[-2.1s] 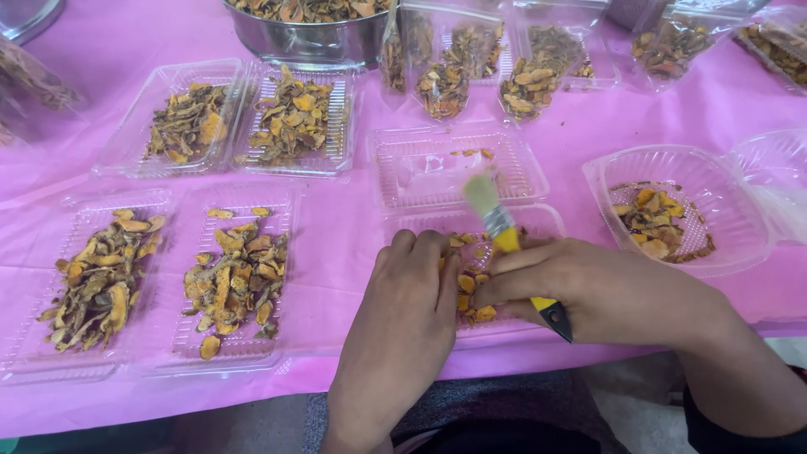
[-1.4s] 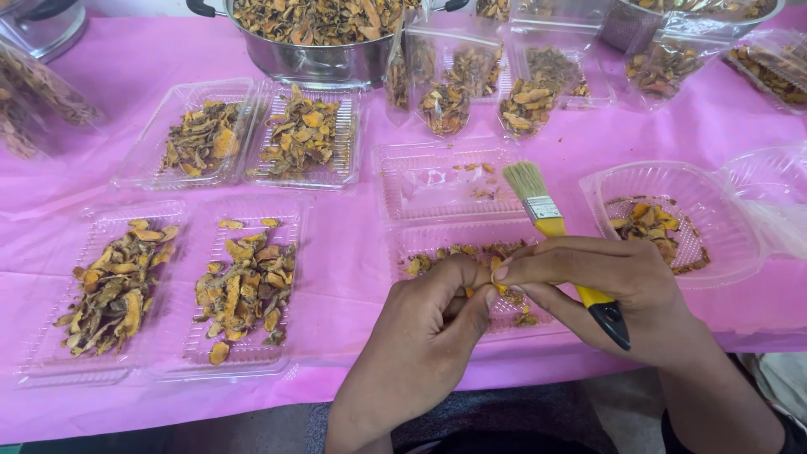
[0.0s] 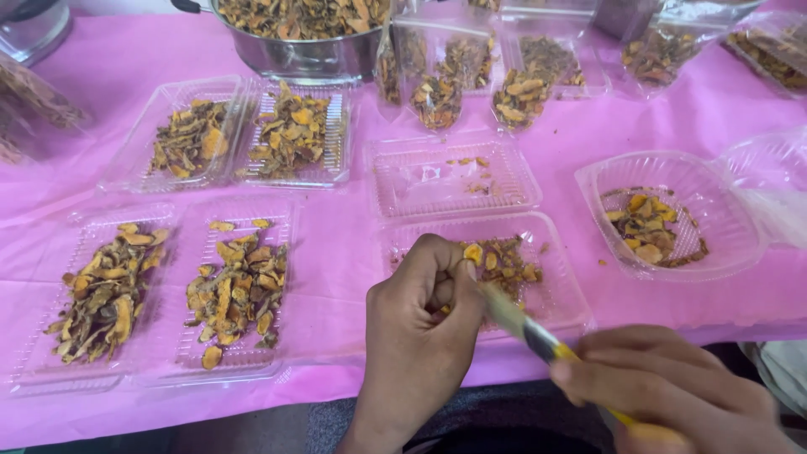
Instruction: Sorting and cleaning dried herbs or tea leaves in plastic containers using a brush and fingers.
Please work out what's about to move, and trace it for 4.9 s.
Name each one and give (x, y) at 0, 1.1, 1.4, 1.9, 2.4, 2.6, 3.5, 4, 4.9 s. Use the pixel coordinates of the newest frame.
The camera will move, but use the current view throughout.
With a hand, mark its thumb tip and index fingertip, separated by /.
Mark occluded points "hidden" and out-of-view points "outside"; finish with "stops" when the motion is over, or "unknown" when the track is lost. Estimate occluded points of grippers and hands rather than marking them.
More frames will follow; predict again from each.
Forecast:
yellow-handled paintbrush: (565, 357) (545, 251) (609, 333) (597, 347) (580, 253) (701, 187) (479, 250) (532, 245) (581, 364)
round orange dried root slice: (473, 255) (512, 283) (503, 276) (488, 264) (519, 266) hidden hidden hidden hidden
pale dried root slice: hidden hidden hidden hidden hidden hidden (445, 289) (485, 270) (479, 262)
left hand: (477, 269)/(467, 300) (505, 294)/(497, 309) (490, 280)/(487, 298) (490, 282)/(489, 299) (496, 296)/(504, 277) (402, 247)/(389, 224) (412, 255)/(418, 252) (475, 282)/(482, 295) (469, 267)/(468, 302)
right hand: (635, 423)/(563, 357) (543, 279)/(538, 268) (669, 373)/(607, 341) (659, 391)/(597, 324) (570, 273)/(553, 260) (681, 192)/(655, 176) (460, 292)/(447, 288) (490, 281)/(489, 269) (617, 380)/(584, 334)

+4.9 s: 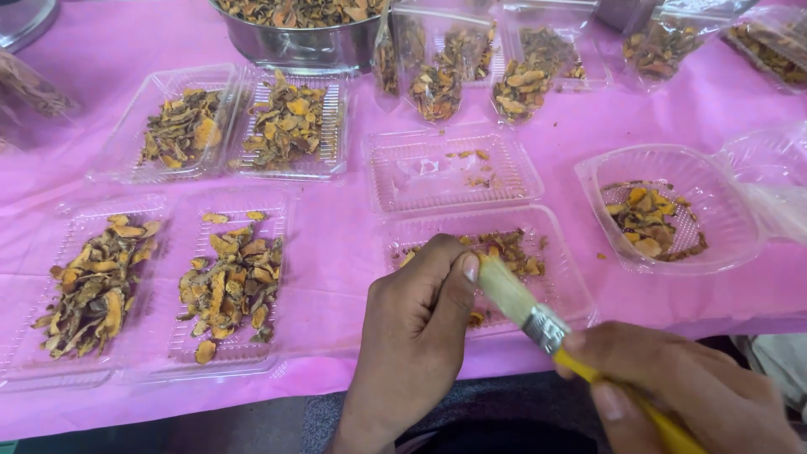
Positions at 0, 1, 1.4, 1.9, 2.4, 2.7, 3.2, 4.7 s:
yellow-handled paintbrush: (583, 363) (629, 268) (579, 255) (587, 250) (668, 251) (617, 353) (663, 302) (564, 254)
pale dried root slice: (480, 260) (496, 264) (503, 266) (506, 271) (492, 260) (492, 261) (486, 258) (517, 253)
left hand: (470, 265)/(469, 301) (478, 260)/(492, 271) (490, 270)/(516, 254) (495, 280)/(481, 311) (489, 272)/(481, 299) (488, 274)/(481, 298) (477, 273)/(478, 294) (501, 291)/(513, 251)
right hand: (620, 379)/(586, 333) (576, 276)/(558, 248) (515, 282)/(512, 263) (515, 304)/(517, 291) (710, 293)/(672, 209) (638, 375)/(598, 334) (781, 332)/(655, 297) (510, 270)/(524, 247)

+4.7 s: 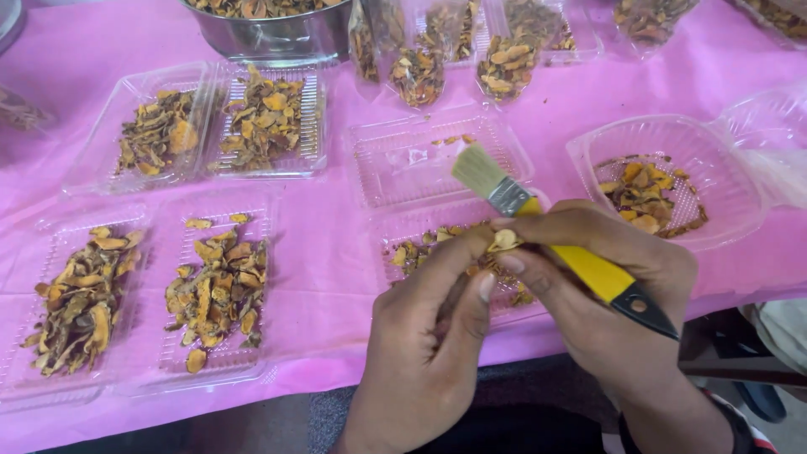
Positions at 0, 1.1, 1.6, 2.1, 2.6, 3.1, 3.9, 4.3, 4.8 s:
yellow-handled paintbrush: (555, 236) (456, 227) (463, 231) (504, 209) (515, 220) (527, 228) (544, 232) (541, 240) (569, 239)
curled dried root slice: hidden hidden (448, 273) (456, 251) (471, 260) (468, 264) (478, 265) (488, 285) (491, 286)
left hand: (487, 281)/(500, 236) (386, 287)/(380, 211) (385, 276)/(397, 224) (453, 272)/(461, 274) (452, 273)/(425, 300) (468, 292)/(454, 299) (471, 285)/(462, 295) (481, 307)/(475, 302) (487, 307)/(474, 317)
right hand: (499, 256)/(512, 231) (519, 270)/(413, 265) (475, 277)/(442, 281) (469, 256)/(455, 243) (476, 267)/(468, 249) (485, 272)/(471, 249) (493, 272)/(490, 249) (503, 294)/(497, 276) (493, 291)/(515, 262)

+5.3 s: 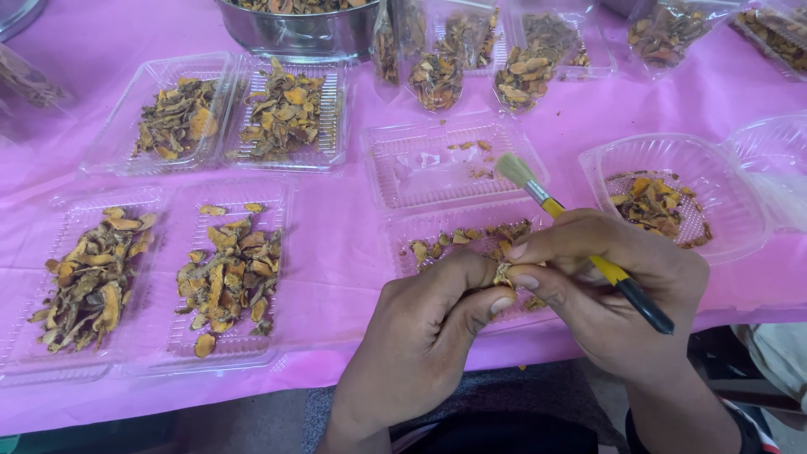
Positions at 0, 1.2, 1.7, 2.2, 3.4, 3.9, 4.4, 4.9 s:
yellow-handled paintbrush: (577, 236) (590, 252) (651, 250) hidden (639, 296) (639, 315) (612, 344) (679, 378)
curled dried root slice: (502, 272) (505, 273) (483, 266) (481, 266) (468, 262) (464, 267) (563, 226) (644, 192)
left hand: (504, 297)/(494, 300) (501, 300)/(502, 299) (484, 283)/(473, 307) (480, 280)/(473, 299) (463, 276)/(470, 289) (462, 278)/(482, 276) (473, 272)/(474, 300) (604, 200)/(617, 220)
right hand: (513, 272)/(527, 251) (519, 293)/(532, 267) (747, 305)/(638, 211) unknown

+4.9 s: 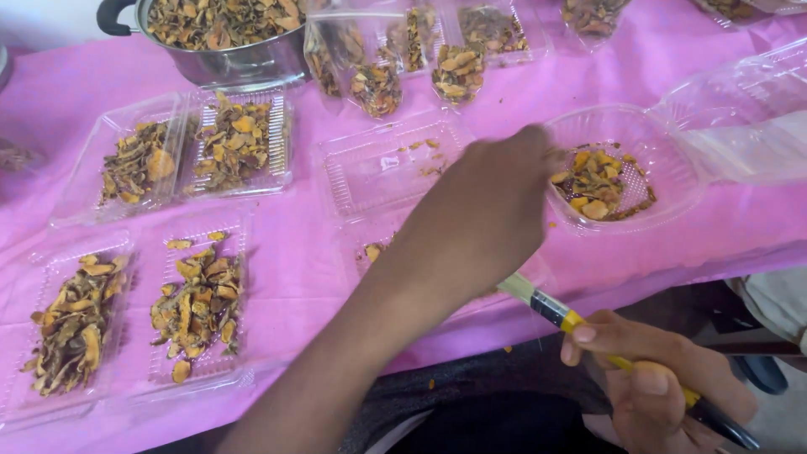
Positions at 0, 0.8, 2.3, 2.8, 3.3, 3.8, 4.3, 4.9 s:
yellow-handled paintbrush: (603, 347) (652, 380) hidden (552, 207) (560, 304) (487, 246) (484, 252) (556, 289)
thin orange dried root slice: hidden hidden hidden (437, 234) (426, 225) (431, 246) (435, 264) (403, 250)
left hand: (521, 188)/(540, 205) (434, 409)/(444, 393) (424, 292)/(420, 278) (428, 250)/(439, 267) (419, 239)/(429, 255) (425, 253)/(419, 294) (430, 274)/(441, 268) (403, 255)/(400, 287)
right hand: (656, 365)/(592, 333) (650, 429)/(590, 371) unknown

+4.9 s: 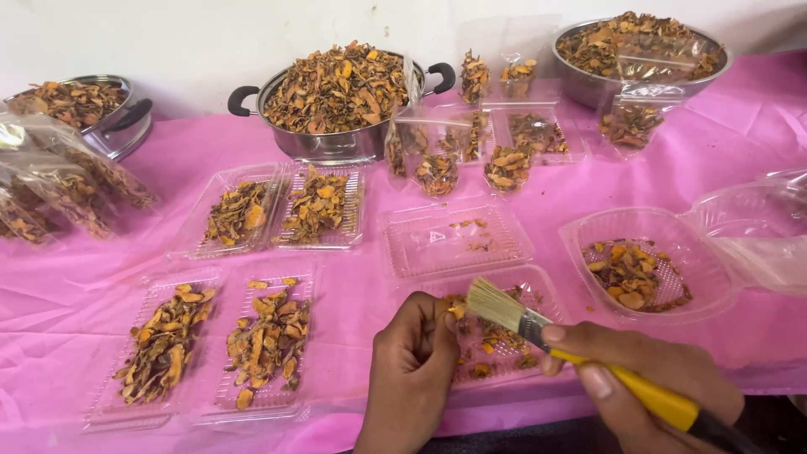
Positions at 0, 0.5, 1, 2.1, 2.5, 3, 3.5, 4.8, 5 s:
yellow-handled paintbrush: (593, 361) (541, 326) (705, 229) (466, 300) (469, 293) (490, 298) (517, 376) (463, 303) (460, 318)
thin orange dried root slice: (455, 310) (488, 332) hidden hidden hidden hidden hidden hidden hidden
small yellow dried root slice: hidden hidden hidden hidden (437, 319) (429, 313) (419, 312) (426, 318) (425, 323)
left hand: (454, 315)/(450, 342) (490, 341)/(487, 358) (424, 315)/(430, 312) (412, 324)/(424, 316) (417, 326)/(428, 321) (421, 314)/(421, 335) (411, 314)/(417, 333) (417, 320)/(424, 330) (417, 325)/(429, 324)
right hand: (577, 367)/(545, 337) (503, 338)/(498, 323) (671, 246)/(655, 227) (484, 344)/(439, 337) (468, 335)/(452, 336) (470, 327)/(444, 297) (533, 407)/(494, 353) (444, 328)/(434, 300) (437, 330)/(426, 318)

